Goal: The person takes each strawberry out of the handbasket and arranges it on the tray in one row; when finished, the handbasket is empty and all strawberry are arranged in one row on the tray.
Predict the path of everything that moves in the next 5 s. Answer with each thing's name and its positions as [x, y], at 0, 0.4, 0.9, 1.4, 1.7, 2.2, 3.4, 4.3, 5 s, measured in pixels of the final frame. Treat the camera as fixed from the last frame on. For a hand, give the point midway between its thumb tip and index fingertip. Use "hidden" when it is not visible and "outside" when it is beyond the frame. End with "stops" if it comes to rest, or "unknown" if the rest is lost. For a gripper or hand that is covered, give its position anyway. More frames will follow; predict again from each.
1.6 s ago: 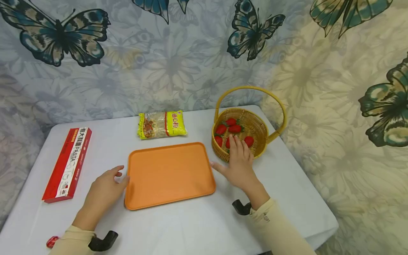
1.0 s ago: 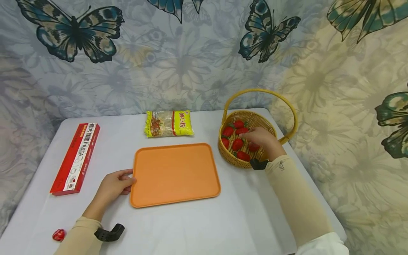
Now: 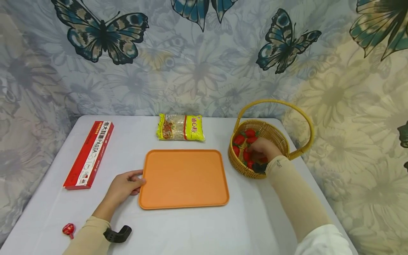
red strawberry: [247, 154] [246, 156] [242, 143] [182, 162] [162, 165] [153, 168] stops
right hand: [254, 153] [252, 152] [248, 137] [187, 157] [168, 161] [158, 163] [236, 134] [245, 141] [250, 138]

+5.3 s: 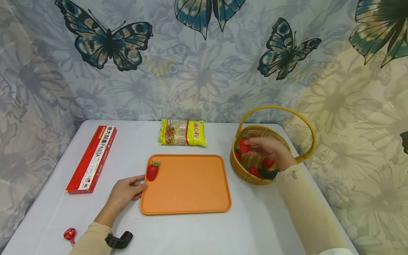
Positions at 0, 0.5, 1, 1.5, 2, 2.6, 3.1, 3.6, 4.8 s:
red strawberry: [244, 145] [203, 157] [173, 171] [167, 171] stops
right hand: [251, 144] [210, 156] [178, 169] [173, 170] [170, 170] [203, 159] [253, 150] [248, 157] [249, 155]

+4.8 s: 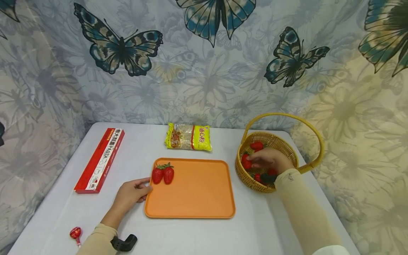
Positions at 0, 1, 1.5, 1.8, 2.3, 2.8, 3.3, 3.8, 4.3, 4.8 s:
red strawberry: [246, 162] [197, 175] [184, 176] stops
right hand: [254, 161] [204, 174] [191, 175] [190, 174] [196, 172] [253, 152] [271, 155] [272, 152] [273, 152] [270, 157]

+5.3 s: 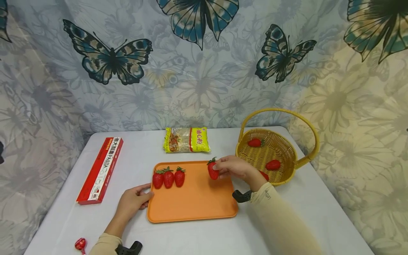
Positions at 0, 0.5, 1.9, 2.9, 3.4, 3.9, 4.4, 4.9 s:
red strawberry: [214, 170] [193, 176] stops
red strawberry: [254, 143] [254, 143] [254, 143] [254, 143] [251, 142] [251, 143] [257, 144] [207, 174]
right hand: [220, 169] [198, 175] [222, 154] [266, 145] [262, 142] [261, 141] [264, 145] [215, 174]

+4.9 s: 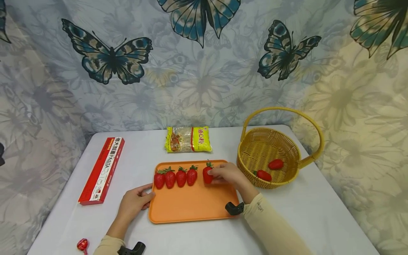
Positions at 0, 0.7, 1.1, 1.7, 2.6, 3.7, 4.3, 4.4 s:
red strawberry: [275, 164] [275, 164] [275, 164] [275, 164] [269, 158] [263, 151] [221, 170] [217, 174]
right hand: [216, 174] [209, 177] [210, 175] [264, 152] [278, 158] [269, 150] [227, 167] [224, 170]

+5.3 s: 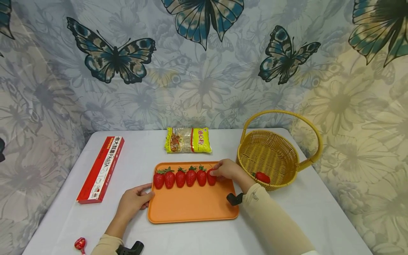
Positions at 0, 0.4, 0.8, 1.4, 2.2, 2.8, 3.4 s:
red strawberry: [263, 178] [263, 178] [263, 178] [262, 178] [250, 164] [222, 175] [221, 175]
right hand: [218, 172] [246, 156] [267, 169] [265, 176] [254, 161] [228, 170] [228, 172]

